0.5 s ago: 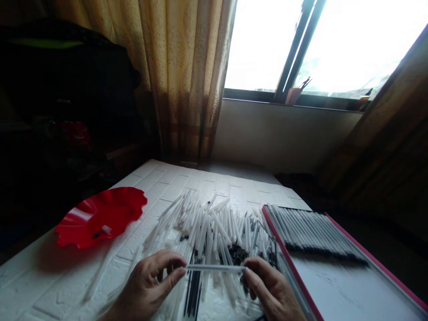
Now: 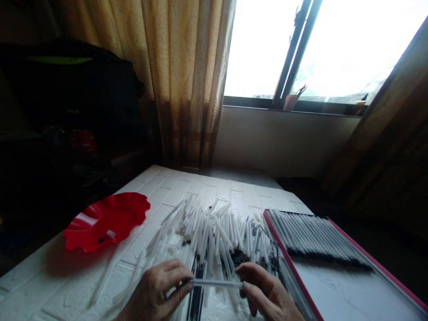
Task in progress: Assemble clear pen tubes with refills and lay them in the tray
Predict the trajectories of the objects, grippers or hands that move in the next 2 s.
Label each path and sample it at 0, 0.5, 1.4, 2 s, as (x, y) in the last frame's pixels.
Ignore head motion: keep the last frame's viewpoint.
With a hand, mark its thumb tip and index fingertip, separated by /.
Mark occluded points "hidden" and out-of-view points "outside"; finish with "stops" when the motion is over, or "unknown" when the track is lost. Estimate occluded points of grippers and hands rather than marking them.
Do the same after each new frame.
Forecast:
clear pen with black refill: (217, 284) (220, 279) (226, 271) (230, 269)
left hand: (190, 283)/(195, 289) (174, 258)/(176, 262) (166, 241)/(163, 238) (186, 238)/(179, 239)

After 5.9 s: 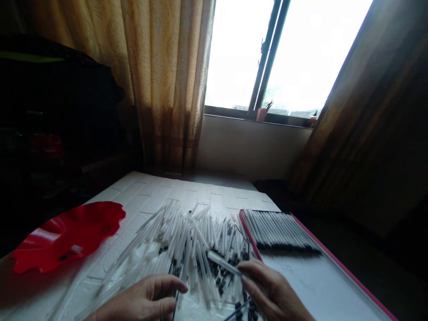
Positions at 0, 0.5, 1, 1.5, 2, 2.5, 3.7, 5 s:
clear pen with black refill: (227, 266) (272, 262) (269, 273) hidden hidden hidden hidden hidden
clear pen tube: hidden hidden hidden hidden (200, 239) (195, 254) (144, 272) (161, 257)
right hand: (243, 279)/(235, 278) (283, 276)/(279, 279) (277, 274)/(272, 274) (259, 256)/(255, 259) (209, 248)/(209, 250) (214, 269)/(214, 278) (186, 285)/(179, 291) unknown

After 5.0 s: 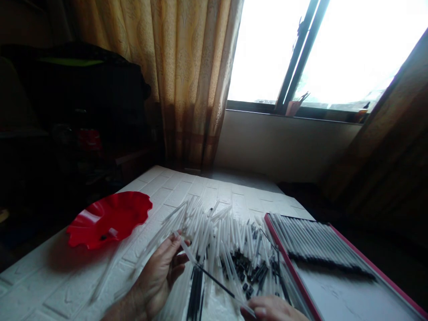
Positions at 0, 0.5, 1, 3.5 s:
clear pen tube: (187, 251) (196, 251) (207, 265) (222, 293)
left hand: (179, 240)/(183, 236) (185, 241)/(184, 239) (202, 259)/(194, 256) unknown

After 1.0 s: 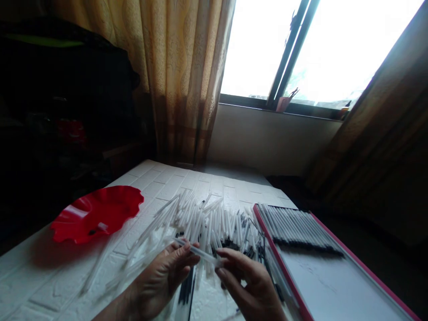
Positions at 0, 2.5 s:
clear pen tube: (197, 252) (212, 277)
right hand: (220, 271)/(216, 254) (228, 280)/(228, 272)

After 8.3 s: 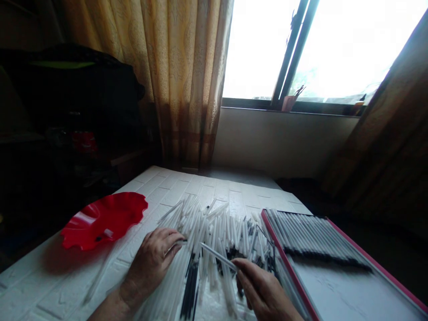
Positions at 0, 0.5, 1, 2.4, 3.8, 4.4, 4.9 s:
clear pen tube: (220, 257) (215, 261) (216, 268) (215, 269) (303, 229) (314, 243) (320, 302)
left hand: (177, 244)/(183, 241) (189, 254)/(194, 250) (194, 263)/(201, 263) (203, 266)/(204, 257) (201, 299)/(211, 300) outside unknown
right hand: (236, 271)/(228, 269) (237, 276)/(225, 271) (237, 280)/(225, 275) (234, 282)/(229, 294) (312, 245)/(300, 240) (318, 253)/(308, 249) (330, 309)/(317, 297)

